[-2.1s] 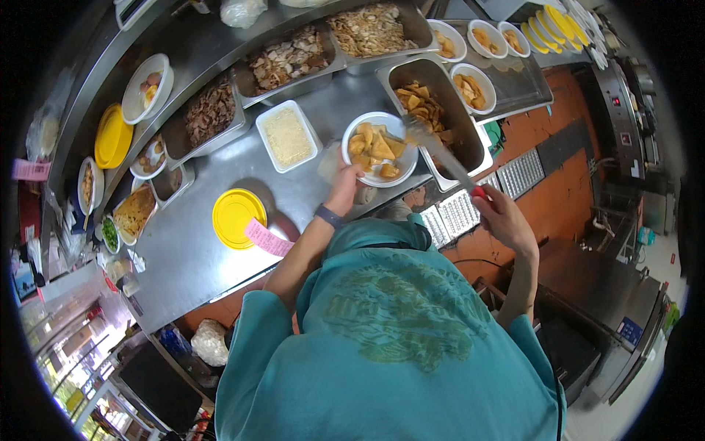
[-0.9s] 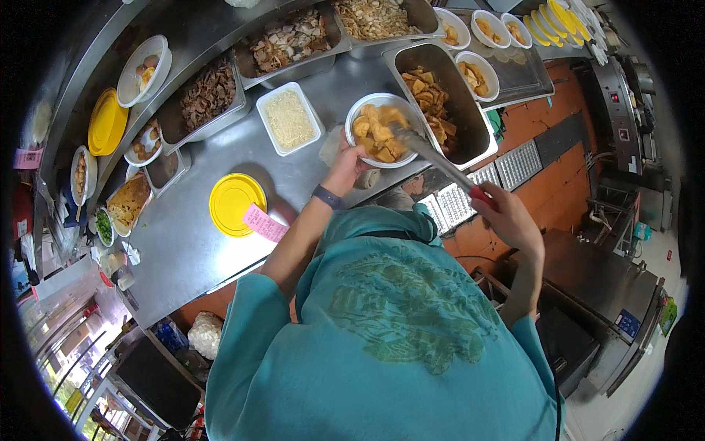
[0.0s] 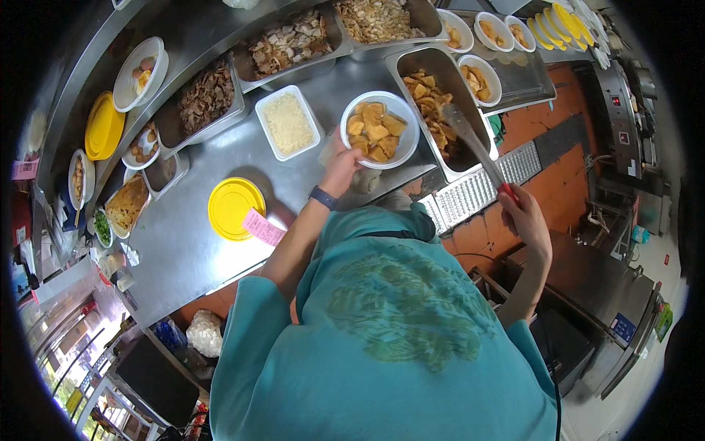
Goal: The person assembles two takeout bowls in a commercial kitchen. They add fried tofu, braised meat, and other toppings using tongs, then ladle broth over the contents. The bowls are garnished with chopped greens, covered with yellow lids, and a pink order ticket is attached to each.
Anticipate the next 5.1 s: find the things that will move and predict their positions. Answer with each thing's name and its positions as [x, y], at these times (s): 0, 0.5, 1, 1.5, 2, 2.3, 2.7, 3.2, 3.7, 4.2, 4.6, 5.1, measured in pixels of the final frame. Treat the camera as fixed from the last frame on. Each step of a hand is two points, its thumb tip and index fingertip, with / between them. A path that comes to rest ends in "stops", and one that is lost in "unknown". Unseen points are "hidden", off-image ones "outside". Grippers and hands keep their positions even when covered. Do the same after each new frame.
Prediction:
round white takeout bowl: [379, 130] [378, 132] [384, 137] [381, 144] [368, 141] [371, 149] [372, 138] [371, 125] [373, 127] [368, 122] [370, 120] [358, 106]
red-handled metal tongs: [480, 152] [477, 160] [464, 168] [425, 161] [484, 163] [488, 158] [481, 143] [430, 129] [434, 122] [433, 130] [429, 126] [418, 32]
left hand: [360, 156]/[349, 121] [358, 158]/[349, 126] [363, 160]/[354, 127] [360, 169]/[351, 129] [354, 173]/[338, 140] [362, 181]/[341, 150] [366, 168]/[343, 140] [367, 158]/[339, 129] [368, 159]/[341, 130] [363, 156]/[338, 127] [362, 154]/[338, 124] [353, 138]/[327, 112]
right hand: [499, 193]/[497, 196] [495, 181]/[499, 184] [502, 209]/[498, 206] [456, 190]/[460, 183] [504, 184]/[507, 182] [512, 176]/[515, 176] [513, 166]/[512, 161] [472, 148]/[475, 133] [474, 139]/[475, 122] [478, 143]/[478, 140] [476, 137]/[474, 128] [441, 41]/[453, 36]

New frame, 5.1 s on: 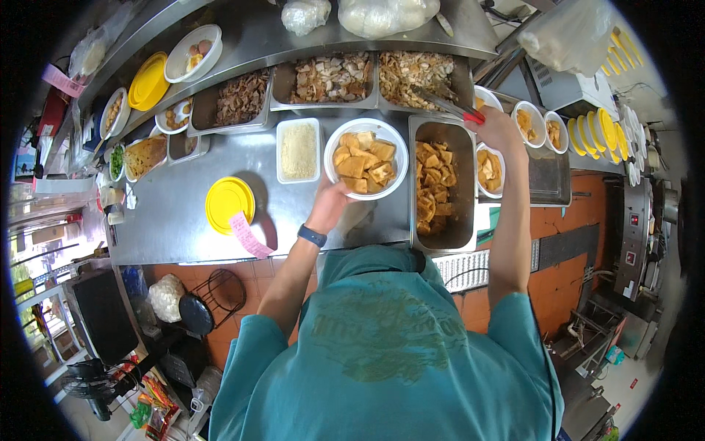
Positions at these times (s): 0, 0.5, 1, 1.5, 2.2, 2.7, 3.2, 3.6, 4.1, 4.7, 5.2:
round white takeout bowl: [366, 159] [370, 150] [372, 144] [378, 141] [368, 150] [350, 153] [331, 174] [311, 167] [309, 150] stops
red-handled metal tongs: [447, 106] [429, 85] [458, 99] [436, 141] [441, 149] [432, 104] [355, 77] [360, 77] [373, 102] [326, 149] [339, 129]
left hand: [349, 187]/[337, 154] [355, 179]/[343, 149] [357, 170]/[347, 140] [360, 165]/[350, 135] [352, 176]/[341, 148] [332, 180]/[317, 152] [313, 208]/[299, 171] [293, 198]/[284, 165] [291, 176]/[287, 147] stops
right hand: [465, 121]/[480, 119] [446, 100]/[449, 98] [474, 113]/[475, 125] [466, 170]/[467, 179] [469, 173]/[463, 183] [456, 137]/[457, 137] [370, 84]/[375, 90] [371, 90]/[382, 97] [392, 116]/[393, 132] [367, 176]/[375, 180] [370, 148]/[383, 147]

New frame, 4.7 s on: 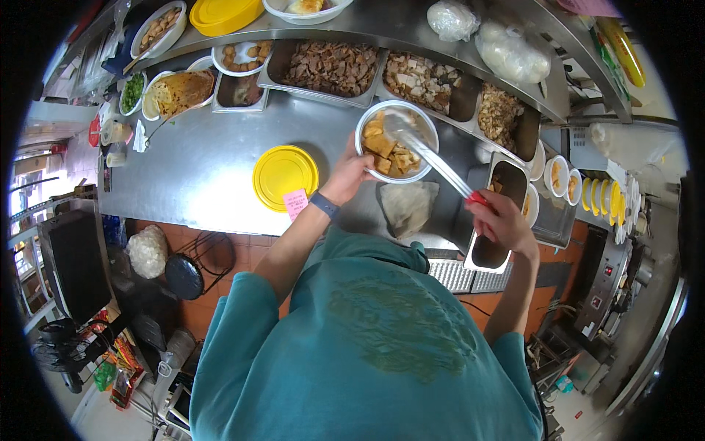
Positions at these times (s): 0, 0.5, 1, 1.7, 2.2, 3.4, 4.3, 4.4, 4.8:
round white takeout bowl: [397, 141] [392, 144] [388, 145] [388, 148] [393, 150] [353, 146] [306, 130] [308, 128] [312, 129]
red-handled metal tongs: [437, 162] [450, 147] [460, 104] [469, 113] [442, 173] [406, 121] [350, 75] [357, 76] [354, 142]
left hand: [373, 164]/[369, 129] [367, 165]/[363, 132] [364, 168]/[359, 135] [366, 170]/[360, 136] [368, 172]/[364, 136] [328, 173]/[322, 133] [299, 163]/[282, 135] [300, 160]/[284, 132] [306, 161]/[290, 134]
right hand: [476, 204]/[474, 206] [480, 179]/[483, 178] [470, 118]/[480, 132] [486, 133]/[488, 143] [476, 208]/[480, 201] [436, 152]/[445, 136] [373, 90]/[382, 101] [387, 96]/[392, 108] [397, 175]/[401, 176]

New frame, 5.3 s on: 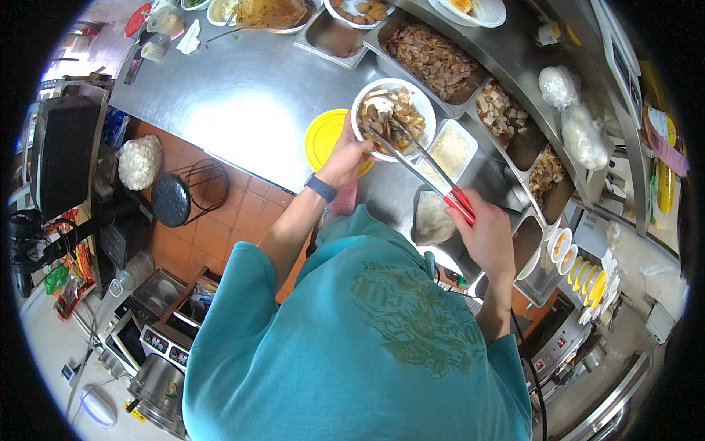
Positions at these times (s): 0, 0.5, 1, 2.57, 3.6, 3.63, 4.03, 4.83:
round white takeout bowl: [393, 120] [392, 119] [375, 135] [237, 407] [238, 414] stops
red-handled metal tongs: [424, 163] [433, 171] [458, 93] hidden hidden hidden hidden hidden
red-handled metal tongs: hidden hidden hidden [209, 417] [209, 427] [207, 427] [200, 429] [209, 417]
left hand: [373, 147]/[365, 106] [370, 147]/[363, 106] [353, 172]/[344, 125] [258, 420]/[248, 411] [255, 421]/[247, 415] [255, 421]/[247, 416] [252, 423]/[242, 417] [254, 421]/[246, 414]
right hand: [451, 205]/[458, 197] [463, 212]/[469, 201] [474, 127]/[485, 117] [199, 415]/[198, 413] [200, 424]/[197, 419] [197, 423]/[194, 418] [187, 426]/[186, 421] [192, 416]/[191, 416]

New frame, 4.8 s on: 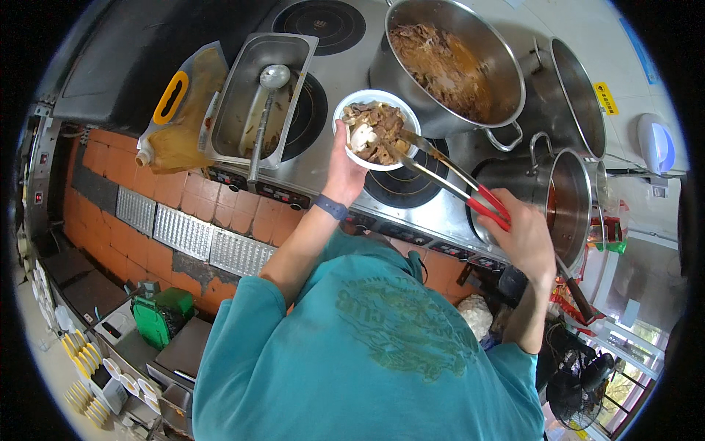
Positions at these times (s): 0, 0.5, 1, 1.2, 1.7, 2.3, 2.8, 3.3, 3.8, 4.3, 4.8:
round white takeout bowl: [377, 129] [374, 127] [379, 130] [380, 129] [382, 134] [383, 132] [382, 134] [380, 140] [377, 134] [378, 134] [382, 155]
red-handled metal tongs: [449, 176] [485, 111] [495, 107] [493, 143] [489, 112] [496, 109] [481, 171] [454, 87] [480, 94] [463, 185] [467, 101]
left hand: [337, 121]/[360, 115] [331, 121]/[354, 113] [336, 122]/[360, 115] [338, 121]/[362, 113] [339, 124]/[364, 117] [342, 124]/[365, 116] [338, 125]/[366, 119] [336, 132]/[362, 125] [333, 127]/[358, 118] [334, 125]/[362, 117] [341, 142]/[364, 136]
right hand: [487, 217]/[496, 198] [512, 144]/[519, 139] [525, 144]/[521, 138] [523, 187]/[524, 179] [510, 149]/[519, 142] [522, 145]/[524, 138] [506, 217]/[512, 202] [474, 106]/[490, 105] [502, 121]/[503, 120] [496, 231]/[499, 215] [537, 141]/[550, 129]

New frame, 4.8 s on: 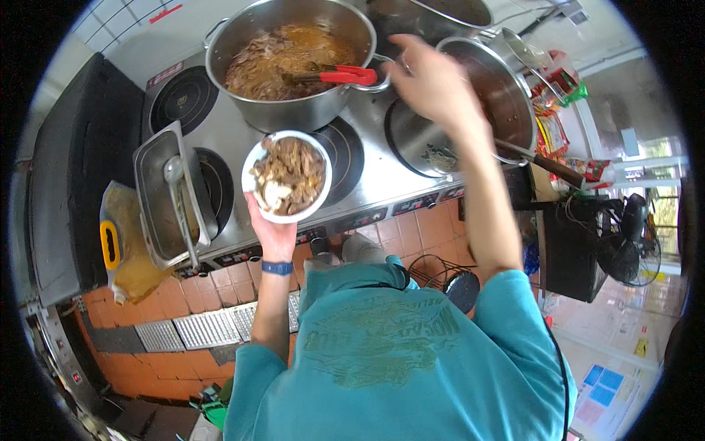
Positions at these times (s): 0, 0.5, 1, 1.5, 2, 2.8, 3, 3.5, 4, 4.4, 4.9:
round white takeout bowl: [286, 176] [367, 170] [381, 164] [388, 155] [399, 156] [402, 158] [404, 157] [401, 156] [397, 152] [391, 146] [380, 164]
long metal ladle with dark handle: [522, 152] [516, 140] [525, 150] [544, 171] [545, 180] [542, 189] [542, 188] [539, 190] [531, 186] [539, 161] [534, 153]
left hand: [245, 193]/[263, 172] [322, 176]/[338, 157] [338, 172]/[353, 152] [344, 158]/[360, 140] [352, 153]/[373, 136] [350, 151]/[378, 133] [350, 152]/[378, 132] [349, 150]/[376, 130] [346, 143]/[371, 127] [340, 139]/[365, 123] [331, 163]/[354, 146]
right hand: [396, 66]/[404, 44] [544, 161]/[548, 164] [573, 200]/[569, 183] [586, 251]/[584, 230] [599, 282]/[604, 254] [596, 301]/[600, 271] [596, 297]/[601, 268] [591, 293]/[596, 266] [588, 282]/[593, 262] [577, 269]/[584, 248] [567, 201]/[572, 182]

